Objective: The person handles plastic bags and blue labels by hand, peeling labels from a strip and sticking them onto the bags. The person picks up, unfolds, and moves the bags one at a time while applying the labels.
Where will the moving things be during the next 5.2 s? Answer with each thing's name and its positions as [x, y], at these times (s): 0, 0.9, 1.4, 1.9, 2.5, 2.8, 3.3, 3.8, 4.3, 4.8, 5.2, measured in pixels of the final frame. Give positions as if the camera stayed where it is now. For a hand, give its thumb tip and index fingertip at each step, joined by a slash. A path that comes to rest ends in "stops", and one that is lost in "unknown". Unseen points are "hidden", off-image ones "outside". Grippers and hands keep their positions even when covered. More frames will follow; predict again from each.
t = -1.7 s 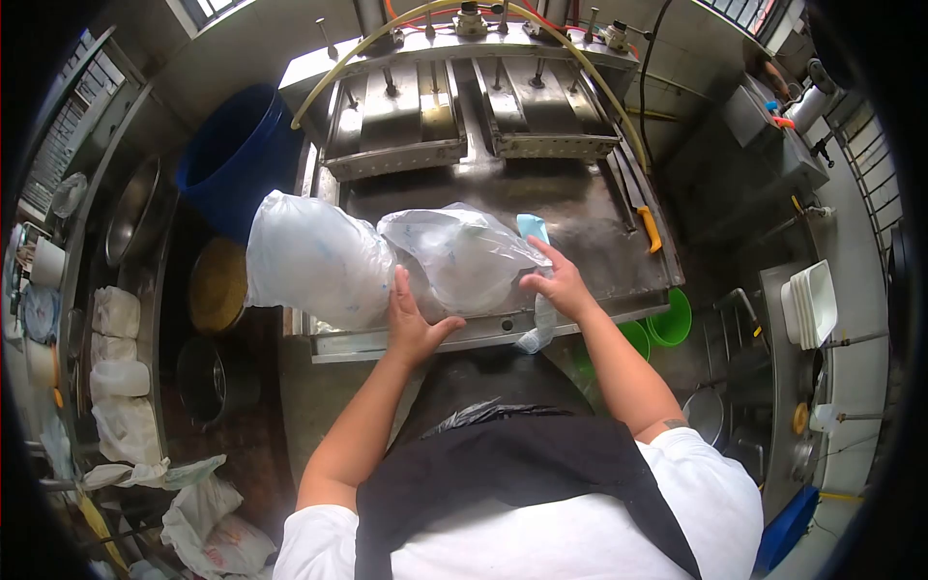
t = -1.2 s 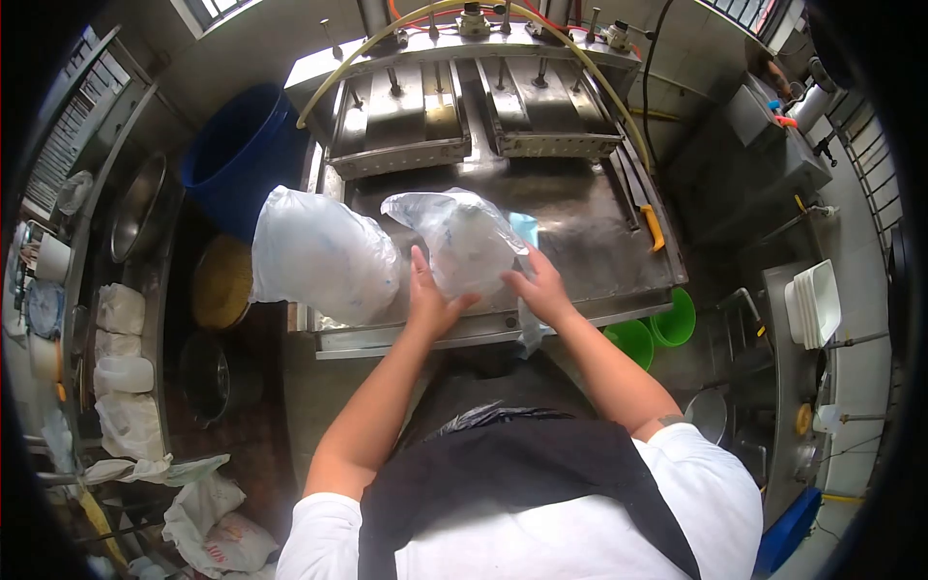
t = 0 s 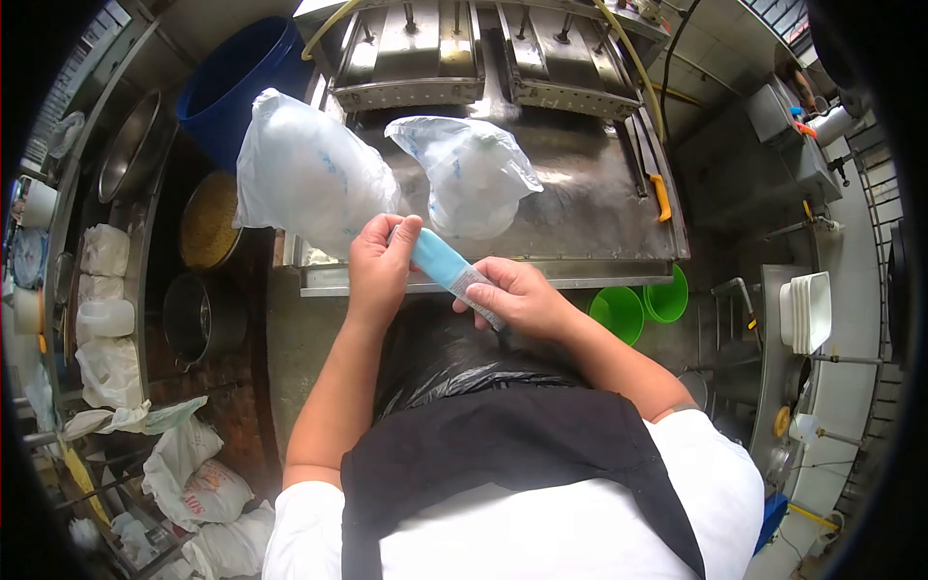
blue label backing strip: [464, 283] [439, 250] [441, 243] [449, 239] [448, 269] [450, 283] [451, 272] [487, 255] [476, 251] [476, 280] [496, 287]
small white printed label: [467, 283] [438, 248] [440, 258] [447, 256] [427, 267] [438, 262] [457, 254] [465, 267] [462, 274] [436, 245] [456, 197]
left hand: [412, 214]/[415, 228] [379, 229]/[369, 214] [436, 271]/[434, 254] [443, 266]/[441, 256] [417, 260]/[419, 260] [407, 246]/[406, 239] [436, 249]/[435, 237] [449, 248]/[457, 240] [450, 258]/[453, 253] [419, 239]/[419, 238] [447, 201]/[441, 196]
right hand: [469, 287]/[460, 283] [450, 256]/[447, 258] [449, 273]/[442, 263] [454, 273]/[454, 264] [461, 283]/[457, 270] [466, 280]/[446, 247] [472, 278]/[453, 249] [482, 286]/[461, 267] [482, 287]/[456, 270] [487, 291]/[472, 277] [500, 280]/[489, 274]

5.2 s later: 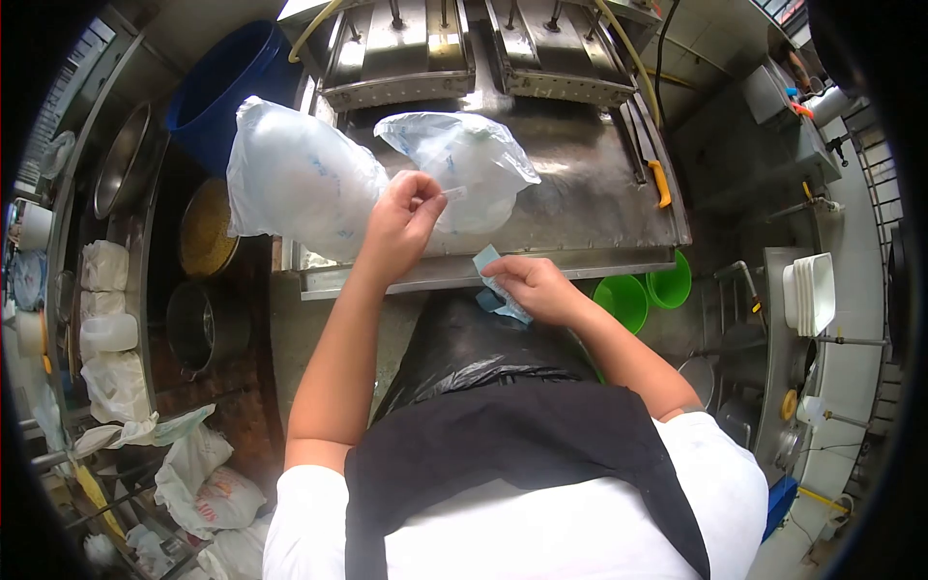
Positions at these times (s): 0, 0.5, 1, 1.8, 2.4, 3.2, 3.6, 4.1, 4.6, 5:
blue label backing strip: [496, 283] [513, 290] [515, 266] [522, 272] [543, 262] [476, 264] [500, 278] [582, 254] [578, 210] [566, 304]
translucent plastic bag with blue print: [465, 164] [465, 164] [463, 145] [461, 153] [470, 140] stops
translucent plastic bag with blue print: [302, 175] [302, 175] [302, 175] [302, 175] [302, 175] [260, 164] [405, 220] [474, 269] [505, 274] [482, 296]
small white printed label: [451, 194] [453, 163] [451, 164] hidden hidden hidden hidden hidden hidden hidden
left hand: [441, 198]/[435, 194] [457, 166]/[447, 163] [457, 166]/[440, 152] [447, 182]/[406, 161] [456, 215]/[411, 180] [138, 180]/[161, 188] [169, 327]/[207, 213] [404, 188]/[452, 174] [482, 232]/[496, 226] [464, 225]/[466, 225]
right hand: [499, 276]/[488, 270] [511, 244]/[512, 232] [460, 172]/[506, 159] [491, 188]/[522, 155] [531, 213]/[537, 193] [480, 240]/[465, 237] [504, 229]/[488, 223] [574, 259]/[567, 249] [600, 250]/[595, 241] [562, 307]/[547, 295]

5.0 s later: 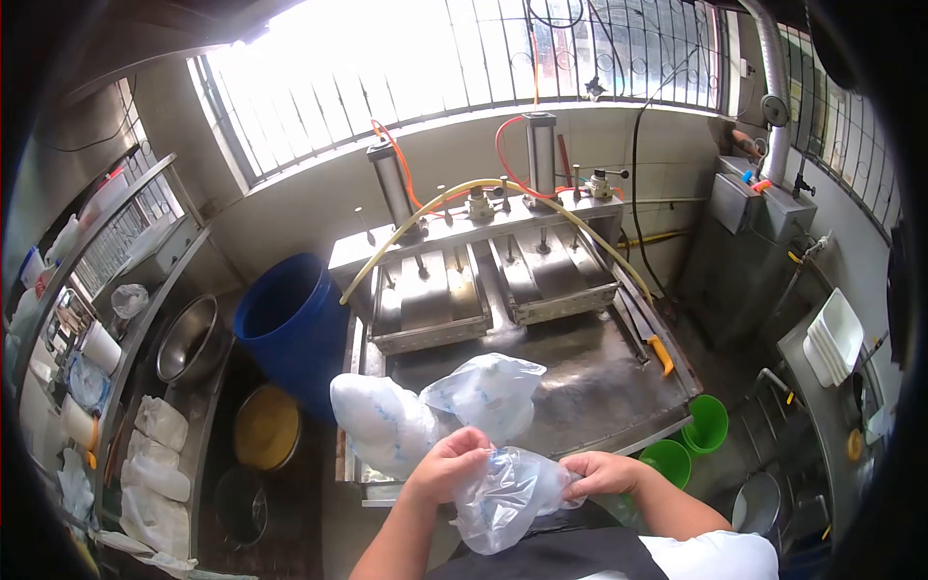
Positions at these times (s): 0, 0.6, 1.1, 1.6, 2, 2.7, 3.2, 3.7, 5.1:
blue label backing strip: [568, 489] [579, 424] [533, 420] [547, 433] [527, 432] [548, 452] [520, 468] [489, 476] [516, 502]
translucent plastic bag with blue print: [506, 494] [522, 463] [487, 386] [490, 401] [488, 401] [481, 409] [471, 410] stops
small white printed label: hidden hidden hidden hidden hidden hidden hidden [495, 478] [482, 453]
left hand: [484, 451]/[486, 451] [471, 431]/[475, 431] [455, 369]/[454, 373] [458, 416]/[458, 411] [501, 436]/[470, 403] [491, 446]/[463, 420] [485, 463]/[495, 465] [449, 450]/[457, 452] [478, 459]/[477, 451]
right hand: [565, 492]/[554, 486] [584, 439]/[582, 441] [526, 368]/[529, 377] [544, 391]/[544, 396] [516, 394]/[510, 377] [548, 433]/[539, 422] [530, 481]/[522, 483] [509, 484]/[499, 469] [503, 475]/[481, 457]

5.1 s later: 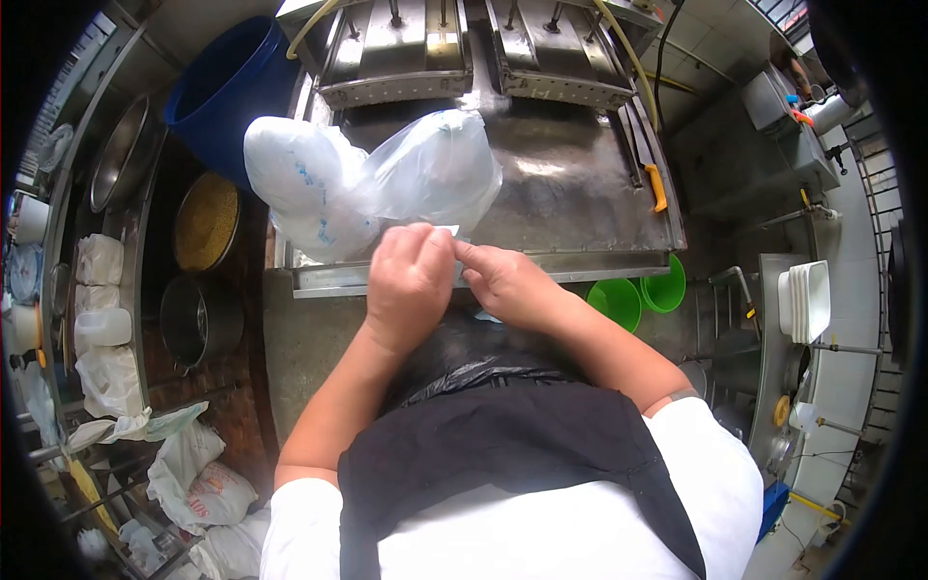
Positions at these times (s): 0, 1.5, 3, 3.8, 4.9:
blue label backing strip: [484, 312] [539, 224] [526, 194] [519, 250] [531, 245]
translucent plastic bag with blue print: [434, 173] [434, 173] [435, 170] [455, 181] [455, 169]
small white printed label: [448, 232] [439, 163] [450, 162] [473, 186] [483, 170]
left hand: [442, 239]/[444, 227] [445, 158]/[437, 154] [444, 231]/[421, 210] [463, 229]/[431, 189] [182, 169]/[183, 166]
right hand: [471, 269]/[444, 238] [543, 183]/[548, 160] [488, 184]/[501, 118] [469, 222]/[470, 186] [525, 252]/[506, 235]

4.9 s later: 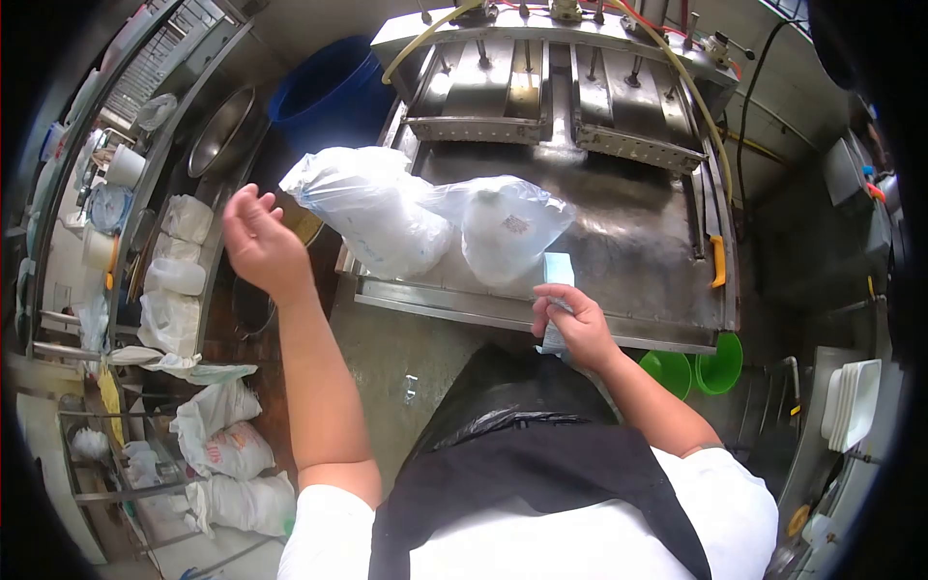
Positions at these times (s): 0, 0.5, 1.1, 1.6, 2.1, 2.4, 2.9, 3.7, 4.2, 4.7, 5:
blue label backing strip: [555, 302] [501, 328] [416, 264] [486, 288] [593, 215] [529, 268] [565, 286] [521, 321] [435, 315] [443, 315] [476, 312]
translucent plastic bag with blue print: [370, 206] [301, 176] [444, 359] [487, 370] [550, 298] [500, 208] [506, 232] [487, 223] stops
small white printed label: hidden hidden hidden hidden hidden hidden hidden hidden hidden [452, 329] [475, 302]
left hand: [260, 188]/[263, 183] [219, 169]/[233, 168] [370, 443]/[406, 425] [389, 298]/[407, 274] [445, 219]/[461, 212] [468, 198]/[470, 203] [471, 295]/[453, 268] [472, 288]/[450, 257] [416, 295]/[431, 289] [421, 285]/[433, 284] [421, 295]/[421, 301]
right hand: [549, 307]/[534, 288] [492, 315]/[486, 297] [453, 300]/[445, 275] [525, 334]/[521, 316] [603, 246]/[603, 233] [541, 220]/[543, 224] [562, 249]/[564, 237] [531, 273]/[535, 250] [453, 349]/[434, 328] [454, 338]/[449, 331] [484, 306]/[477, 303]

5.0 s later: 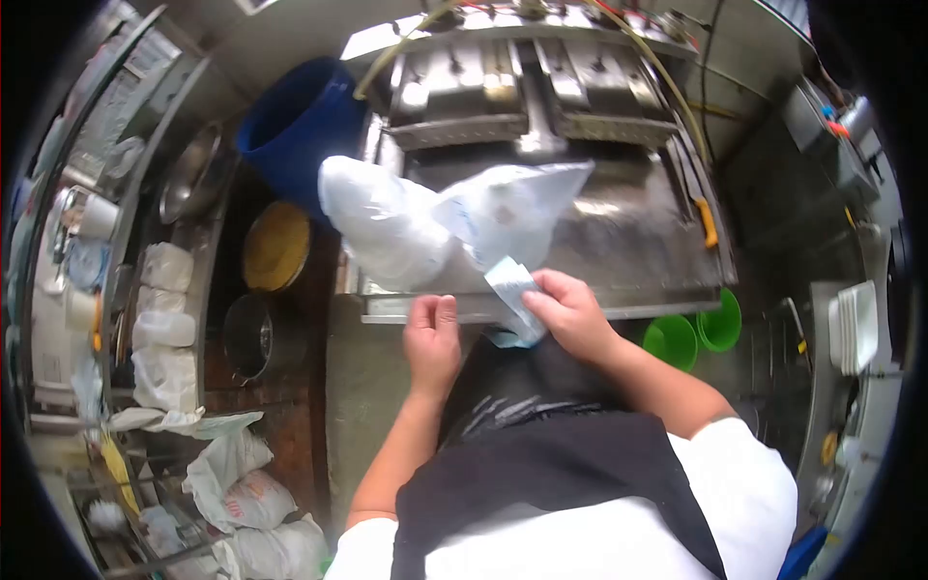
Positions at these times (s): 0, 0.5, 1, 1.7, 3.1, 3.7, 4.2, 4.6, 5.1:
blue label backing strip: [516, 300] [518, 295] [511, 319] [525, 335] [552, 322] [544, 315] [455, 325] [418, 342] [468, 347]
small white printed label: [513, 290] [511, 305] [498, 320] [527, 290] [483, 220] [490, 209] stops
left hand: [453, 295]/[452, 302] [504, 313]/[502, 296] [486, 316]/[487, 312] [500, 298]/[495, 281] [502, 226]/[466, 203] [519, 295]/[493, 255] [428, 296]/[436, 290] [404, 300]/[414, 302] [373, 256]/[342, 236]
right hand: [525, 293]/[514, 291] [520, 311]/[515, 303] [522, 329]/[513, 313] [537, 308]/[511, 284] [559, 307]/[542, 292] [550, 306]/[537, 281] [472, 353]/[472, 308] [426, 374]/[423, 373] [474, 357]/[470, 354]

